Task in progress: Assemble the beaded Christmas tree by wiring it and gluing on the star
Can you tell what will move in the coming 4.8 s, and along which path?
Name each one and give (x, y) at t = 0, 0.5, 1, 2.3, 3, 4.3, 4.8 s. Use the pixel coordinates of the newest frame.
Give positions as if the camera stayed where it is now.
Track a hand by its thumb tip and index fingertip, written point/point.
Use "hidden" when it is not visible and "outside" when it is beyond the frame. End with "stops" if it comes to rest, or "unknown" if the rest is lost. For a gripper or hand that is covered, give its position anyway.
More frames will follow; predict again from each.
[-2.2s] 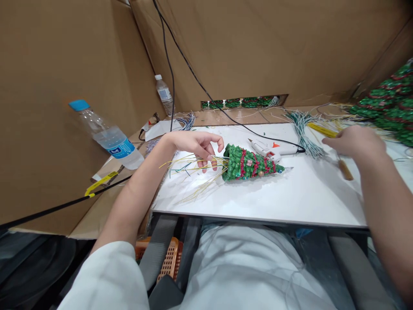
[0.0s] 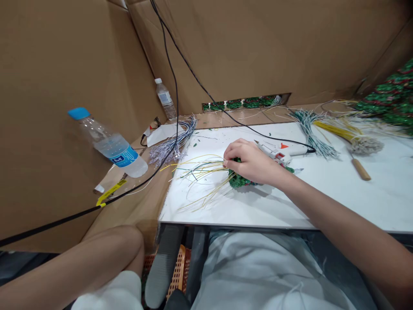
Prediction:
right hand: (226, 163)/(226, 170) (227, 160)/(228, 168) (227, 160)/(227, 167) (227, 160)/(227, 167) (228, 161)/(228, 169) (226, 162)/(222, 161) (227, 171)/(221, 172)

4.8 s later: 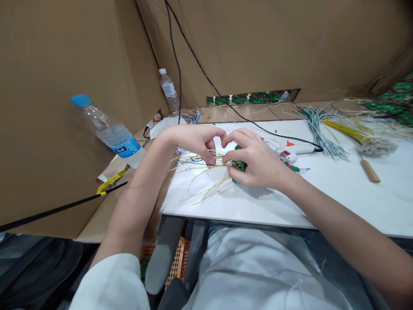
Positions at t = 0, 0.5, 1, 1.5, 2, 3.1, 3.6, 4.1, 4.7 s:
green Christmas tree with star and wires: (248, 166) (253, 167) (253, 167) (265, 162) (262, 160) (258, 164) (247, 167) (238, 159) (265, 58)
left hand: (219, 169)/(223, 151) (218, 169)/(229, 154) (218, 170)/(231, 155) (214, 168)/(229, 158) (212, 167)/(222, 156) (229, 185)/(226, 163) unknown
right hand: (231, 166)/(224, 167) (228, 174)/(223, 173) (228, 173)/(224, 174) (223, 179)/(223, 177) (220, 173)/(226, 180) (299, 172)/(297, 164) (300, 168)/(298, 166) (302, 143)/(295, 142) outside

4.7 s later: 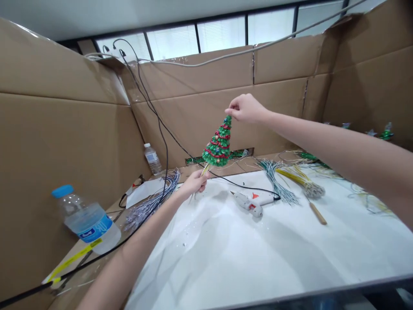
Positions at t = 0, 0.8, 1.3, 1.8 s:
green Christmas tree with star and wires: (219, 146) (200, 154) (191, 160) (190, 159)
left hand: (213, 174)/(208, 178) (209, 158)/(210, 160) unknown
right hand: (226, 113)/(229, 117) (195, 137)/(195, 137) (187, 145)/(187, 145) (194, 145)/(188, 139)

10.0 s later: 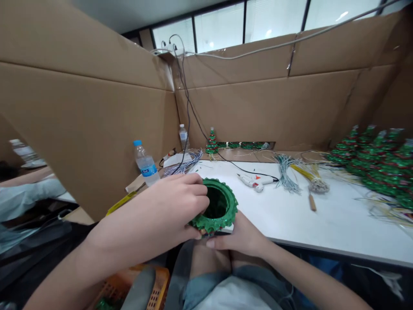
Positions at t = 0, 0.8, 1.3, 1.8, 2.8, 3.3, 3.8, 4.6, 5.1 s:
green Christmas tree without star: (214, 207) (253, 181) (258, 188) (251, 190) (246, 181) (244, 184) (239, 181) (243, 191) (242, 192)
left hand: (199, 228)/(196, 221) (235, 185)/(255, 168) (225, 185)/(256, 163) (221, 183)/(250, 163) (239, 209)/(235, 162) (238, 216)/(228, 162) (233, 212)/(218, 165) (219, 206)/(223, 178) (215, 198)/(226, 183)
right hand: (204, 248)/(205, 214) (238, 191)/(242, 167) unknown

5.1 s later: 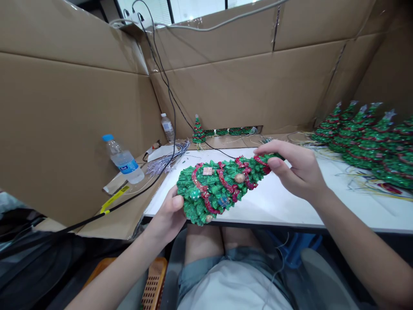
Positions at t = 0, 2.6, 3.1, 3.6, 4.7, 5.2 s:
green Christmas tree without star: (218, 185) (256, 211) (249, 215) (216, 173) (229, 178) (237, 179)
left hand: (186, 196)/(203, 175) (268, 256)/(235, 169) (228, 228)/(206, 180) (219, 201)/(171, 150) (212, 170)/(232, 173) unknown

